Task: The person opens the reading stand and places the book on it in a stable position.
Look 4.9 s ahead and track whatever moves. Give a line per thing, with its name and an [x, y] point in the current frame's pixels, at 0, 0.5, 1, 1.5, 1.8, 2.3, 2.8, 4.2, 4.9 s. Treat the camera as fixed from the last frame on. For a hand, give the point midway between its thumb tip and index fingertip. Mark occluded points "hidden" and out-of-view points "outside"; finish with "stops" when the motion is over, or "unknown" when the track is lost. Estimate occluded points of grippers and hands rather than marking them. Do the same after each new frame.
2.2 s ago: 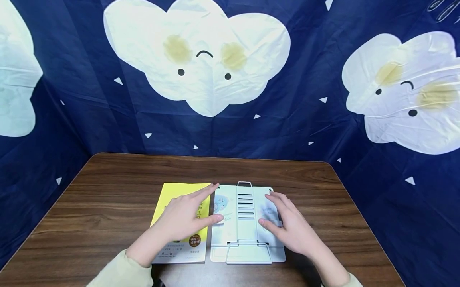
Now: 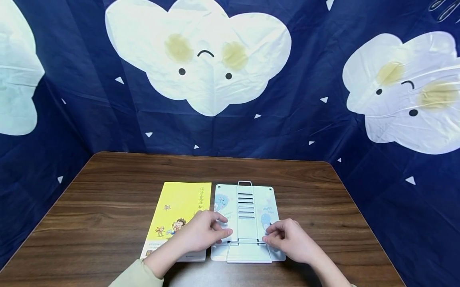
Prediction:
left hand: [225, 229] [227, 237] [226, 242] [227, 245] [227, 247] [225, 249] [225, 250] [223, 249] [220, 252]
right hand: [257, 239] [258, 243] [257, 243] [259, 245] [259, 246] [260, 246] [262, 247] [262, 248] [265, 250]

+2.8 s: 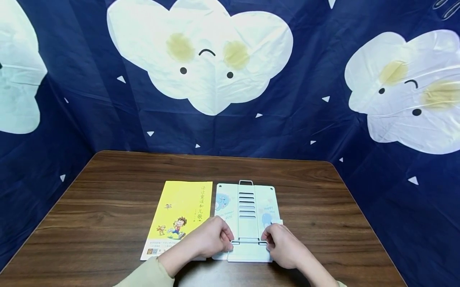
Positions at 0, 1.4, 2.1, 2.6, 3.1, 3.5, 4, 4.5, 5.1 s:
left hand: [225, 249] [223, 249] [221, 251] [221, 253] [221, 255] [222, 256] [226, 254] [228, 248] [221, 214]
right hand: [263, 247] [262, 247] [265, 250] [266, 251] [264, 255] [266, 257] [261, 252] [258, 246] [262, 224]

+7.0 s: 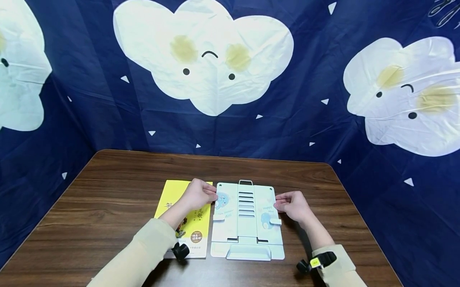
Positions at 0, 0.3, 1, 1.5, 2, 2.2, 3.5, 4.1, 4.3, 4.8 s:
left hand: [211, 195] [211, 194] [211, 189] [213, 187] [214, 186] [214, 185] [213, 189] [212, 193] stops
right hand: [270, 204] [270, 203] [272, 199] [274, 198] [276, 197] [276, 197] [282, 201] [284, 205] [284, 207] [286, 210]

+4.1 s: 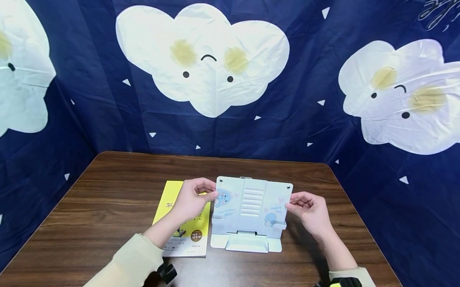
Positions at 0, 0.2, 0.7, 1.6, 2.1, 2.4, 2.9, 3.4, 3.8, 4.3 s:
left hand: [211, 192] [211, 193] [211, 194] [216, 185] [216, 184] [216, 182] [230, 176] [256, 187] stops
right hand: [282, 203] [283, 205] [284, 209] [287, 215] stops

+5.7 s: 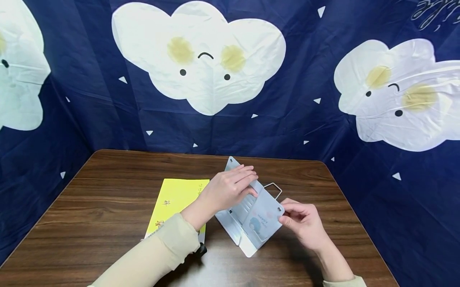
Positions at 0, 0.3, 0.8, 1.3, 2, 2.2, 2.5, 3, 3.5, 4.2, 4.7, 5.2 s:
light blue folding reading stand: [249, 210] [248, 211] [244, 211] [242, 212] [239, 212] [239, 211] [237, 211] [234, 211] [233, 211] stops
left hand: [252, 186] [251, 187] [247, 187] [245, 186] [242, 186] [242, 186] [242, 188] [240, 187] [238, 191] [238, 206] [235, 203] [233, 202]
right hand: [270, 217] [268, 219] [261, 220] [254, 221] [247, 222] [244, 222] [240, 220] [236, 218] [235, 217] [233, 215] [227, 213] [232, 213]

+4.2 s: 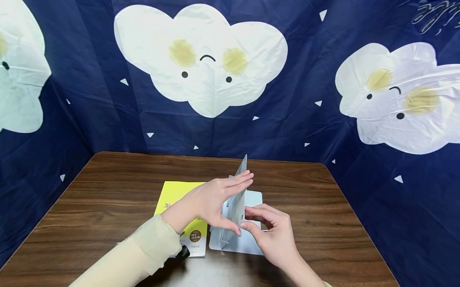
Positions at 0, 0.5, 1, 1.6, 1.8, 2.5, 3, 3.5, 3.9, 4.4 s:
right hand: [235, 218] [230, 216] [234, 216] [259, 212] [263, 213] [275, 218] [277, 224] [278, 223] [279, 222] [280, 218]

